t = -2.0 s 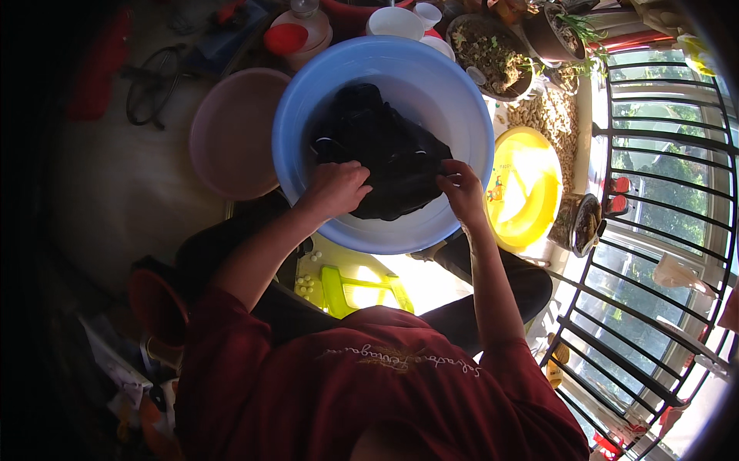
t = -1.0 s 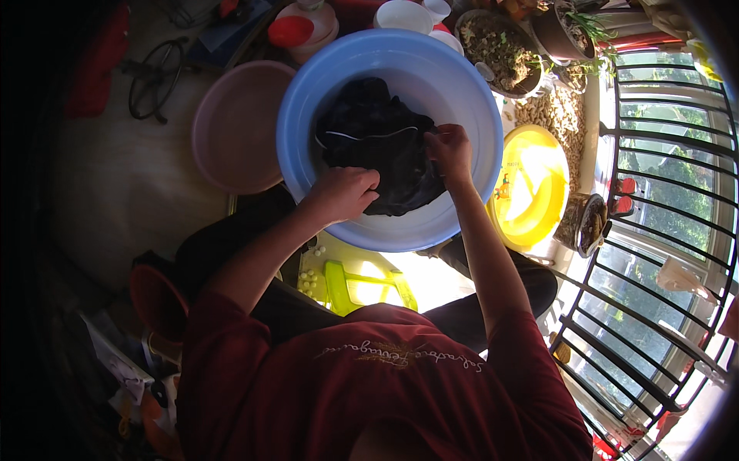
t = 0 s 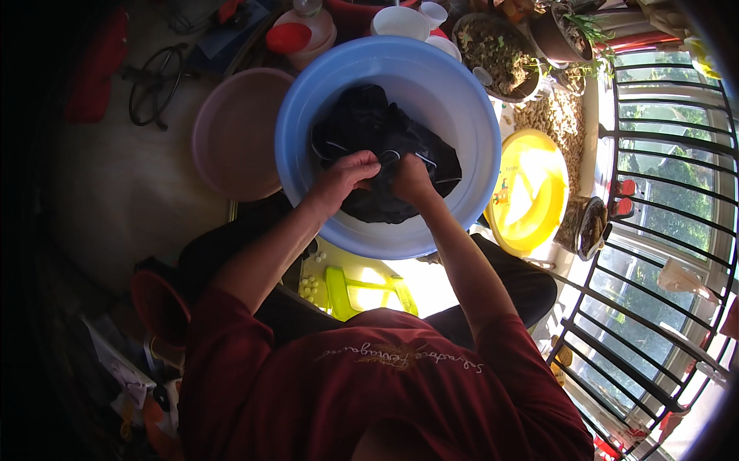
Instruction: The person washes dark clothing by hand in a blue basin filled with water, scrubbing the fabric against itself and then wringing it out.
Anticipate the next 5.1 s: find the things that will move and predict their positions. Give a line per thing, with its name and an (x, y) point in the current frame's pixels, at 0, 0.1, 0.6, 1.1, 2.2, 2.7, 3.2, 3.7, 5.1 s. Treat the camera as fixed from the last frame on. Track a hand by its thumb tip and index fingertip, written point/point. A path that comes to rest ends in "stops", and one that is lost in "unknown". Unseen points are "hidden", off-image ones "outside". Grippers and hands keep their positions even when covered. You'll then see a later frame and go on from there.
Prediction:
dark garment with white piping: (383, 152) (383, 150) (387, 154) (409, 156) (454, 154) (373, 173) (405, 158) (414, 161) (406, 157)
left hand: (380, 163)/(381, 170) (389, 176)/(388, 181) (371, 181)/(379, 139) (349, 143)/(343, 125) (414, 153)/(420, 122) (410, 156)/(412, 156) (373, 151)/(378, 147) (403, 192)/(413, 178) (340, 120)/(335, 107)
right hand: (393, 174)/(393, 168) (395, 155)/(396, 144) (412, 167)/(402, 154) (513, 122)/(522, 125) (582, 93)/(565, 72) (410, 177)/(421, 118) (475, 130)/(454, 132) (500, 163)/(478, 144) (534, 147)/(509, 142)

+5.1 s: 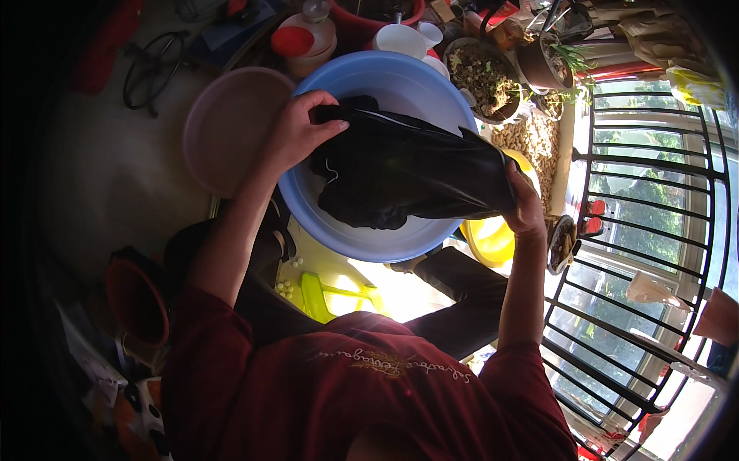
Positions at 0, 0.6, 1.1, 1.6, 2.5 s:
dark garment with white piping: (398, 165) (412, 167) (415, 159) (449, 133) (373, 155)
left hand: (342, 124)/(338, 112) (361, 133)/(364, 129) (331, 105)/(338, 104) (338, 107)/(340, 95) (381, 194)/(401, 142)
right hand: (514, 163)/(491, 157) (537, 148)/(517, 140) (561, 140)/(540, 132) (686, 111)/(674, 74) (409, 168)/(419, 145)

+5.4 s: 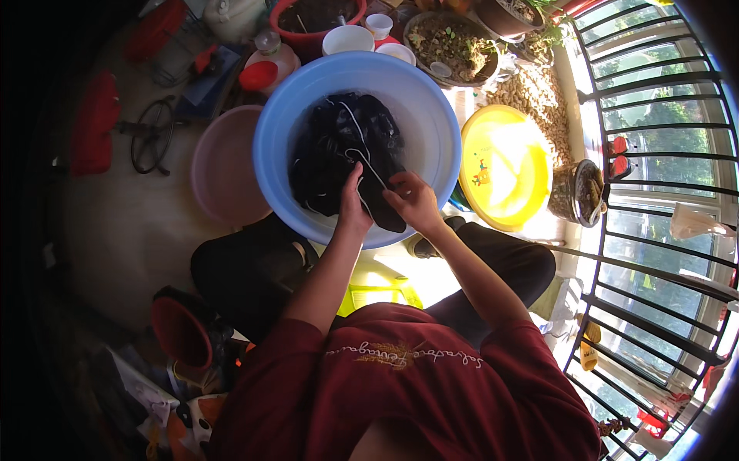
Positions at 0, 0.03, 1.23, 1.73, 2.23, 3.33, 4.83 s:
dark garment with white piping: (345, 156) (345, 155) (348, 153) (345, 151) (348, 149) (341, 140) (337, 144)
left hand: (354, 162)/(376, 159) (354, 163)/(376, 160) (310, 167)/(317, 158) (288, 168)/(312, 160) (273, 172)/(297, 152) (319, 136)/(333, 125) (351, 139)/(369, 132)
right hand: (385, 197)/(389, 185) (387, 192)/(393, 180) (406, 148)/(389, 141) (394, 139)/(386, 121) (379, 153)/(384, 120) (379, 148)/(366, 146) (349, 72)/(345, 63)

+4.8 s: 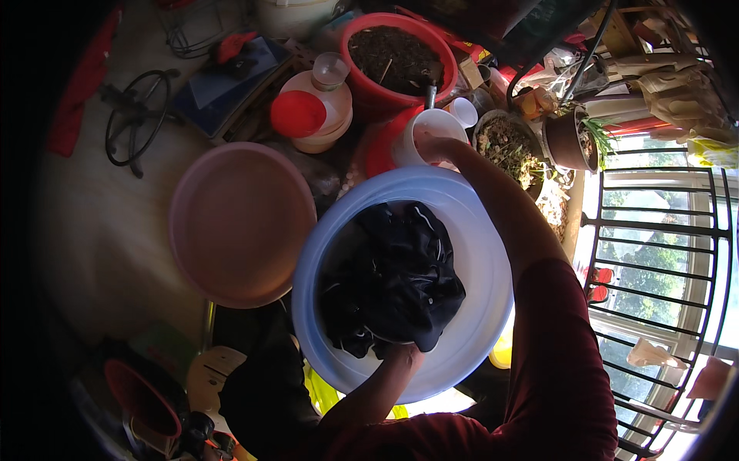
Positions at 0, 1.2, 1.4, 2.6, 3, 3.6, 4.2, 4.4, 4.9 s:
left hand: (418, 285)/(432, 272) (436, 288)/(436, 268) (433, 282)/(433, 263) (419, 273)/(405, 248) (418, 273)/(402, 248) (402, 272)/(407, 253) (385, 258)/(401, 242) (387, 258)/(402, 243) (387, 261)/(401, 251)
right hand: (411, 158)/(406, 140) (456, 134)/(445, 131) (481, 192)/(470, 189) (445, 282)/(445, 267) (440, 288)/(439, 276) (408, 287)/(405, 278) (427, 299)/(423, 291) (434, 297)/(427, 292) (414, 304)/(407, 296)

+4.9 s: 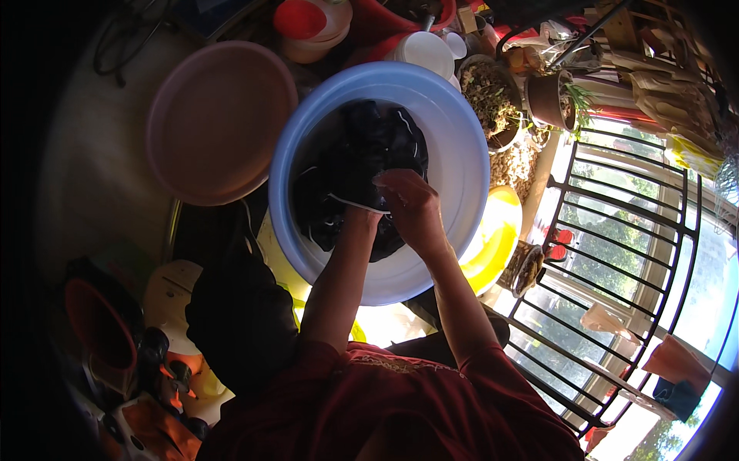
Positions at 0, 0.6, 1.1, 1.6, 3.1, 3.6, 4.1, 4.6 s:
left hand: (362, 160)/(378, 153) (355, 158)/(378, 146) (356, 159)/(380, 146) (356, 167)/(376, 157) (359, 163)/(378, 156) (366, 172)/(381, 167) stops
right hand: (389, 189)/(384, 178) (418, 190)/(419, 177) (425, 188)/(425, 177) (388, 203)/(386, 194) (382, 189)/(388, 181) (367, 194)/(379, 186) (409, 191)/(408, 189) (422, 193)/(421, 178)

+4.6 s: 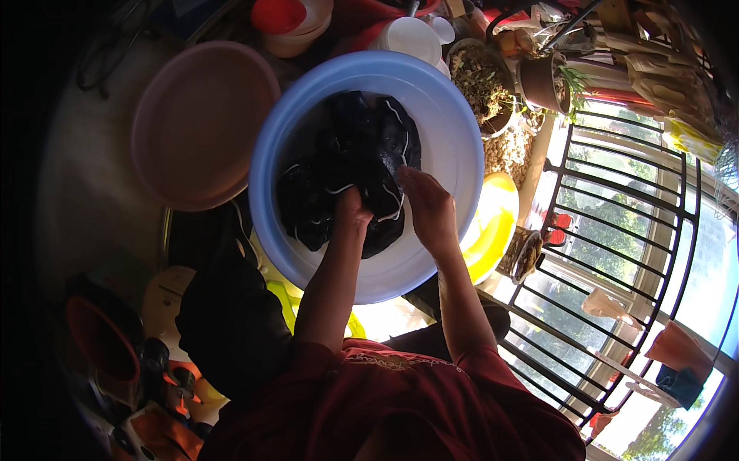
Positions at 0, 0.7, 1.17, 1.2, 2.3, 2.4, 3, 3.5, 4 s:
dark garment with white piping: (352, 164) (350, 162) (349, 163) (349, 163) (377, 179) (377, 179) (404, 190) (387, 181) (389, 185)
left hand: (355, 164)/(368, 158) (350, 159)/(372, 148) (369, 166)/(385, 159) (372, 165)/(388, 158) (404, 187)/(421, 188) (395, 176)/(412, 170) (384, 153)/(388, 136) (361, 146)/(380, 153) (374, 145)/(383, 137)
right hand: (409, 184)/(407, 168) (392, 201)/(388, 189) (390, 197)/(394, 183) (393, 196)/(396, 183) (377, 245)/(395, 248) (402, 192)/(408, 206) (403, 159)/(372, 172) (379, 169)/(357, 185) (410, 192)/(408, 192)

